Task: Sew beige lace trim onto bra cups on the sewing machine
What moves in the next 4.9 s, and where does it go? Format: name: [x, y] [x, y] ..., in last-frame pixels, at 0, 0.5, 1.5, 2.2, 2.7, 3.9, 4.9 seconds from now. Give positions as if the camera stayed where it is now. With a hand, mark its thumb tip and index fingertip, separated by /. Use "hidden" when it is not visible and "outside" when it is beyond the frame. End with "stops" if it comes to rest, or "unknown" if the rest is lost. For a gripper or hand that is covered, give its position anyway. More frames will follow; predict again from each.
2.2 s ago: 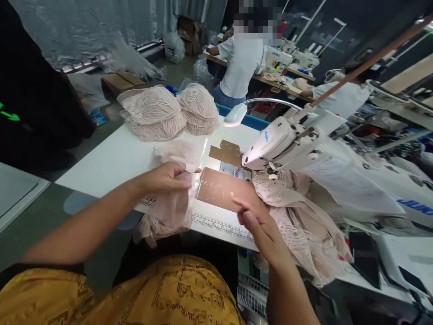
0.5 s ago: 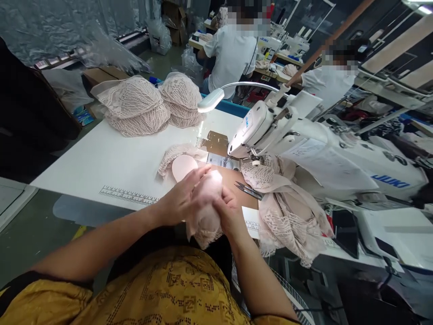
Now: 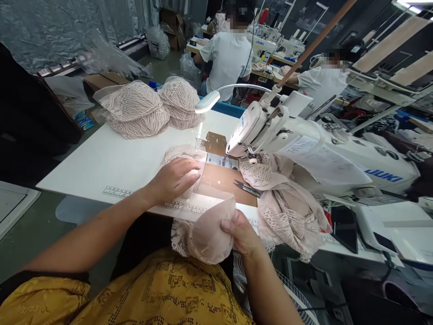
beige lace bra cup: [184, 165] [130, 158] [138, 159] stops
beige lace bra cup: [205, 232] [240, 200] [201, 231] [200, 221] [207, 211] [206, 197] [197, 198]
left hand: [199, 176]/[201, 175] [167, 191]/[169, 163] [197, 224]/[204, 217] [199, 203]/[185, 220] [169, 185]/[196, 195] [177, 234]/[162, 241] [202, 183]/[201, 190]
right hand: [223, 223]/[212, 213] [223, 226]/[218, 217] [212, 220]/[207, 204] [216, 204]/[209, 213] unknown

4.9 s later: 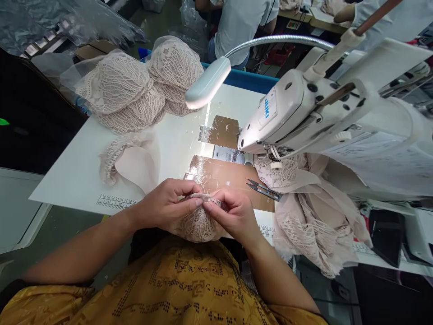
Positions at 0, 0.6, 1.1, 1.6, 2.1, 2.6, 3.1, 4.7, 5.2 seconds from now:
beige lace bra cup: [131, 162] [131, 162] [131, 162] [131, 162] [131, 162] [131, 162] [131, 162] [107, 190] [227, 245]
beige lace bra cup: [198, 219] [205, 219] [210, 221] [184, 170] [209, 164] [211, 163] [212, 156] [178, 167] [181, 166]
left hand: [203, 201]/[203, 206] [219, 201]/[209, 204] [225, 201]/[216, 204] [185, 145]/[181, 149] [238, 179]/[227, 182] [234, 170]/[235, 166] [233, 166]/[236, 160] [105, 200]/[117, 200] [196, 184]/[195, 175]
right hand: [205, 203]/[209, 210] [216, 199]/[220, 205] [224, 201]/[226, 205] [245, 186]/[240, 184] [244, 178]/[233, 175] [242, 175]/[231, 168] [242, 175]/[231, 167] [218, 200]/[217, 170] [268, 243]/[248, 215]

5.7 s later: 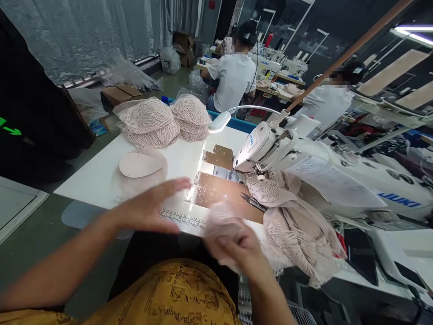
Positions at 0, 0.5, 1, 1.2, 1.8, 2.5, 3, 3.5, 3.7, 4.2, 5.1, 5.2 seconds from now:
beige lace bra cup: [223, 233] [211, 202] [204, 231] [204, 217] [206, 216] [213, 217] [202, 223] [201, 223] [204, 223] [206, 221] [210, 179] [210, 179]
left hand: [177, 226]/[189, 186] [190, 207]/[204, 197] [194, 227]/[206, 213] [195, 224]/[199, 220] [189, 198]/[199, 197] [195, 260]/[190, 268] [205, 228]/[206, 221] [207, 210]/[203, 216] [210, 208]/[205, 214] [221, 195]/[212, 202] [235, 195]/[224, 198] [236, 189]/[228, 195]
right hand: [223, 233]/[230, 230] [235, 210]/[239, 210] [208, 217]/[214, 214] [221, 204]/[221, 198] [217, 208]/[218, 213] [237, 199]/[237, 202] [208, 217]/[207, 216] [210, 207]/[214, 215] [211, 205]/[212, 204] [224, 196]/[222, 199] [236, 195]/[228, 194] [236, 194]/[228, 194]

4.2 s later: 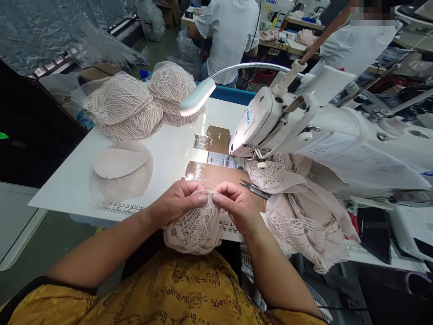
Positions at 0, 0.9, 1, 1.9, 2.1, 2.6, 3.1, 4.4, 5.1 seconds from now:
beige lace bra cup: [194, 226] [204, 168] [204, 168] [206, 161] [206, 161] [206, 156] [199, 156] [204, 183] [202, 178]
left hand: [209, 196]/[200, 203] [231, 186]/[220, 190] [231, 179]/[224, 187] [228, 183]/[228, 166] [224, 171]/[228, 167] [223, 167]/[229, 160] [207, 166]/[217, 163] [216, 171]/[227, 164] [220, 177]/[213, 182]
right hand: [213, 196]/[212, 196] [233, 184]/[225, 183] [233, 183]/[225, 183] [238, 176]/[228, 168] [235, 177]/[225, 171] [237, 176]/[225, 170] [243, 175]/[233, 168] [236, 176]/[226, 169] [243, 188]/[232, 185]

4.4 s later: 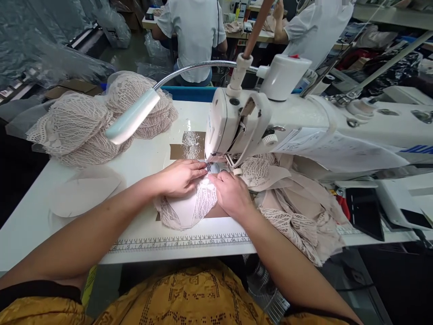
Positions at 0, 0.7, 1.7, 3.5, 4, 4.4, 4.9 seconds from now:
beige lace bra cup: [186, 197] [181, 194] [182, 192] [181, 177] [179, 169] [179, 164] [178, 164]
left hand: [196, 182]/[207, 171] [200, 189]/[195, 195] [201, 203]/[210, 199] [194, 180]/[208, 173] [197, 182]/[209, 179] [195, 172]/[208, 170] [194, 171]/[203, 165]
right hand: [218, 183]/[208, 176] [226, 198]/[215, 195] [225, 209]/[211, 203] [219, 189]/[211, 186] [219, 186]/[209, 178] [219, 184]/[208, 174] [219, 182]/[209, 175]

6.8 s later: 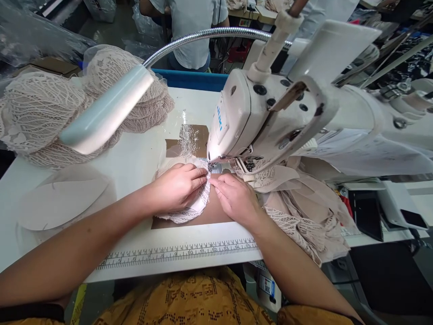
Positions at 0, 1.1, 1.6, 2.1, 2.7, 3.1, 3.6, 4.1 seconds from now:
beige lace bra cup: [183, 190] [184, 174] [181, 167] [182, 169] [180, 168] [180, 167] [176, 164] [175, 166]

